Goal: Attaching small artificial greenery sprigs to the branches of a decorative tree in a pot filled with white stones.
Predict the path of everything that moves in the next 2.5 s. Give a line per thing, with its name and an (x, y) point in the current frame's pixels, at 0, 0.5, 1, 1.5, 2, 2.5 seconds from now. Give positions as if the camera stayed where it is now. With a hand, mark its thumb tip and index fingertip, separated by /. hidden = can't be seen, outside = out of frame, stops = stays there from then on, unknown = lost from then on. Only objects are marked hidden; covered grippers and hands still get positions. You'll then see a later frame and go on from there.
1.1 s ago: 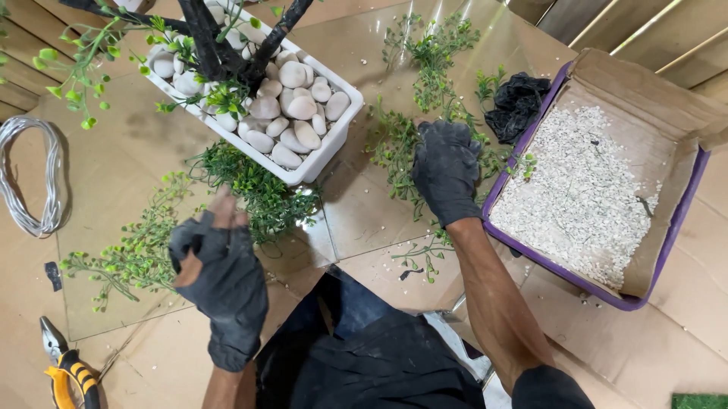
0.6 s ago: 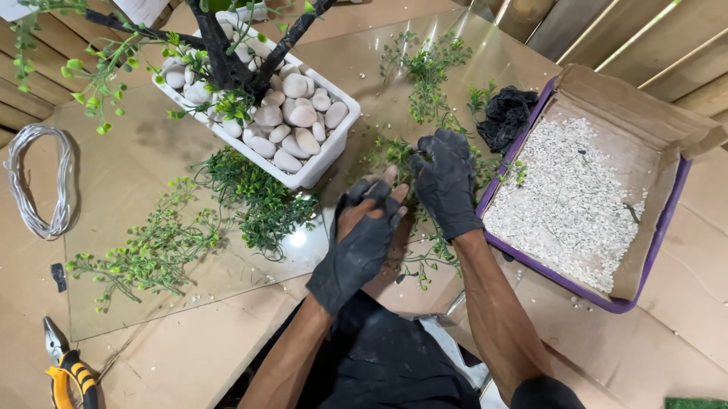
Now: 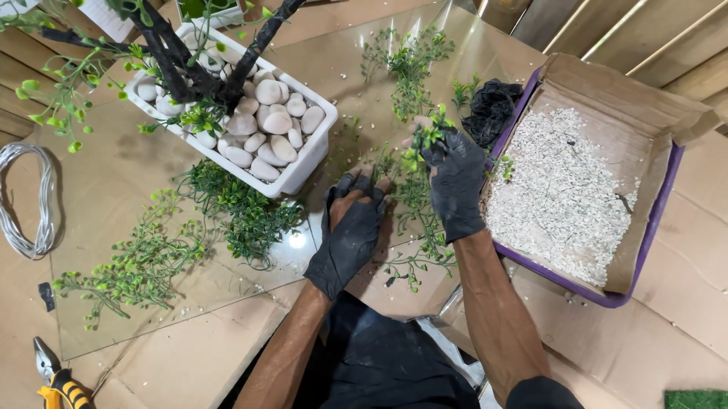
small artificial sprig with light green leaves: (428, 136) (403, 150) (390, 139) (378, 136) (381, 154) (201, 205)
left hand: (394, 203)/(385, 181) (366, 188)/(372, 174) (390, 168)/(375, 160) (359, 163)/(354, 156) (368, 183)/(361, 171) (168, 263)/(175, 247)
right hand: (423, 135)/(421, 126) (396, 153)/(405, 151) (389, 161)/(398, 163) (387, 167)/(393, 148) (390, 190)/(415, 104) (377, 178)/(369, 144)

